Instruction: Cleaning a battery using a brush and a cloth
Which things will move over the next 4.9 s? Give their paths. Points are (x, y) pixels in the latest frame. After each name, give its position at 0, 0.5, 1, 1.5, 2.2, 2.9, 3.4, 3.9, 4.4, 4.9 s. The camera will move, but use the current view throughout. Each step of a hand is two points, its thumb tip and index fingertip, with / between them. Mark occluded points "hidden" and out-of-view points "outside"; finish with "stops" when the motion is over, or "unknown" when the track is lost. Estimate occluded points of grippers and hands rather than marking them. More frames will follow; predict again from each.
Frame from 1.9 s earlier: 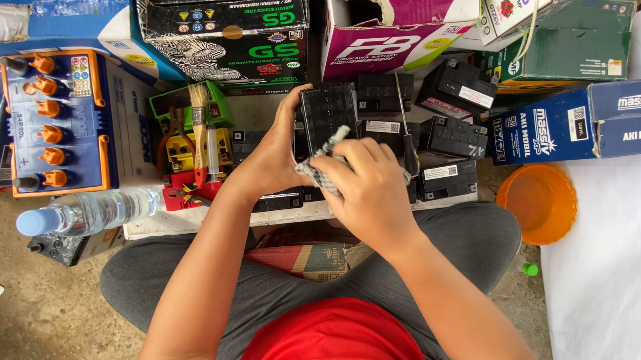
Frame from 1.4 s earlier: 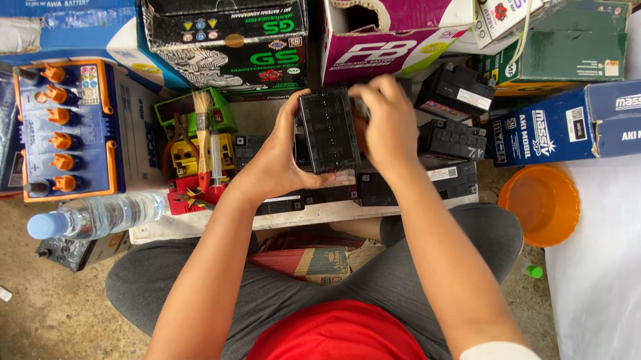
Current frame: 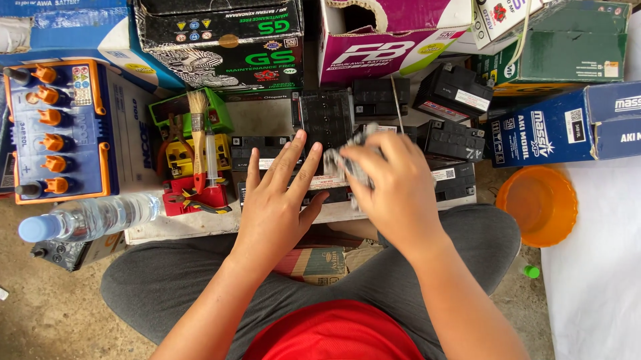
grey checked cloth: (347, 162) (335, 98) (336, 105) (312, 141) (308, 153) (312, 167) (301, 110) (307, 148) (303, 128) (305, 131)
small black battery: (327, 126) (324, 134) (327, 135) (325, 126) (325, 123) (325, 126) (320, 143) (325, 125) (318, 139) (321, 140)
left hand: (325, 190)/(320, 146) (327, 191)/(326, 147) (336, 181)/(292, 84) (319, 178)/(303, 94) (326, 182)/(301, 92) (327, 186)/(301, 93) (329, 187)/(299, 95) (327, 184)/(301, 95) stops
right hand: (350, 169)/(344, 150) (335, 90)/(338, 79) (340, 103)/(339, 86) (323, 139)/(315, 127) (312, 163)/(306, 148) (314, 173)/(307, 162) (305, 110)/(303, 95) (309, 151)/(306, 136) (307, 122)/(306, 114) (311, 132)/(306, 118)

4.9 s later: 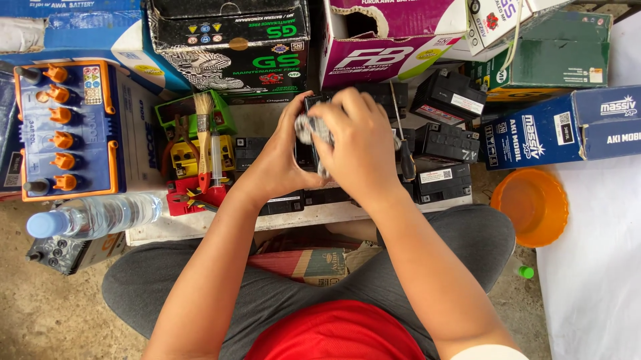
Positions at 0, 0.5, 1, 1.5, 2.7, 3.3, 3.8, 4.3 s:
grey checked cloth: (312, 129) (314, 144) (306, 95) (320, 154) (308, 105) (339, 107) (361, 165) (344, 94)
small black battery: (327, 138) (329, 125) (326, 143) (331, 126) (325, 142) (330, 133) stops
right hand: (317, 129)/(314, 116) (319, 147)/(318, 134) (308, 95)/(307, 81) (321, 152)/(320, 143) (311, 105)/(311, 92) (342, 102)/(343, 94) (354, 157)/(353, 149) (341, 86)/(345, 74)

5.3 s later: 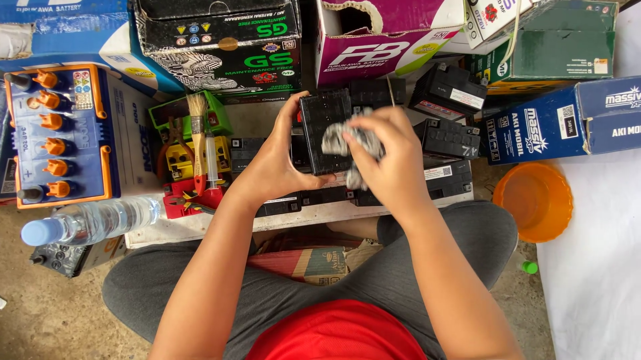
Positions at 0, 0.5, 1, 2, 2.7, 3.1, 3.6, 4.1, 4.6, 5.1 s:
grey checked cloth: (351, 142) (346, 108) (358, 174) (319, 115) (314, 139) (306, 121) (316, 173) (301, 107) (322, 184) (304, 106)
small black battery: (329, 132) (330, 133) (330, 131) (325, 139) (328, 133) (323, 143) (330, 131) (323, 143) (330, 134) (324, 146)
left hand: (330, 182)/(305, 92) (331, 183)/(307, 92) (326, 183)/(308, 92) (330, 185)/(306, 96) (325, 187)/(308, 97) (335, 190)/(308, 97) (331, 187)/(308, 97) (336, 182)/(312, 114) (334, 189)/(308, 95) (336, 189)/(304, 97)
right hand: (347, 133)/(348, 125) (341, 101)/(344, 91) (354, 167)/(354, 158) (322, 110)/(324, 100) (322, 136)/(318, 126) (312, 124)/(309, 109) (319, 172)/(313, 164) (307, 107)/(301, 93) (325, 185)/(318, 179) (309, 105)/(306, 90)

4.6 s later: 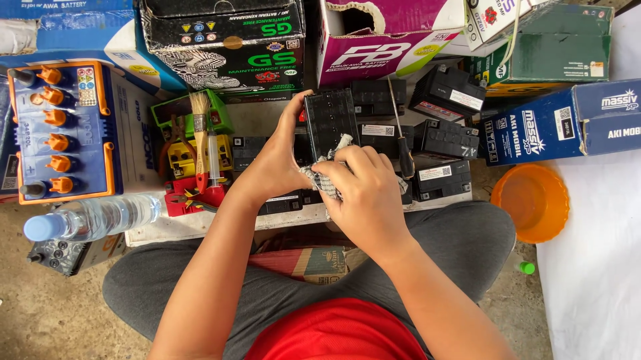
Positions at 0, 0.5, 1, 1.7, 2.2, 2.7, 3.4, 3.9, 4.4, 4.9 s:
grey checked cloth: (324, 177) (306, 100) (319, 156) (295, 99) (339, 102) (312, 123) (291, 93) (309, 161) (296, 102) (303, 140)
small black battery: (332, 128) (326, 139) (329, 123) (325, 139) (331, 133) (327, 133) (318, 139) (332, 124) (321, 140) (330, 121)
left hand: (335, 183)/(310, 89) (337, 183)/(306, 91) (326, 172)/(311, 93) (336, 175)/(314, 110) (336, 181)/(308, 92) (333, 171)/(310, 94) (328, 179)/(304, 105) (333, 184)/(310, 93) stops
right hand: (326, 178)/(320, 171) (311, 99)/(308, 84) (324, 163)/(319, 142) (302, 102)/(297, 84) (333, 90)/(340, 76) (301, 132)/(307, 110) (302, 106)/(290, 80) (312, 174)/(306, 161) (310, 113)/(298, 89) (310, 154)/(300, 133)

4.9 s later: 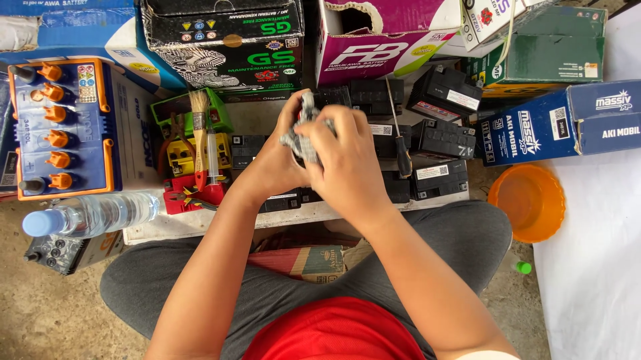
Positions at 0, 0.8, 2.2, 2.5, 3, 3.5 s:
grey checked cloth: (303, 140) (307, 146) (301, 125) (308, 156) (295, 115) (300, 139)
small black battery: (330, 122) (330, 123) (327, 129) (332, 122) (325, 134) (330, 125)
right hand: (310, 154)/(301, 133) (314, 161)/(305, 144) (311, 140)/(301, 120) (316, 170)/(305, 152) (305, 133)/(295, 108) (309, 153)/(299, 129)

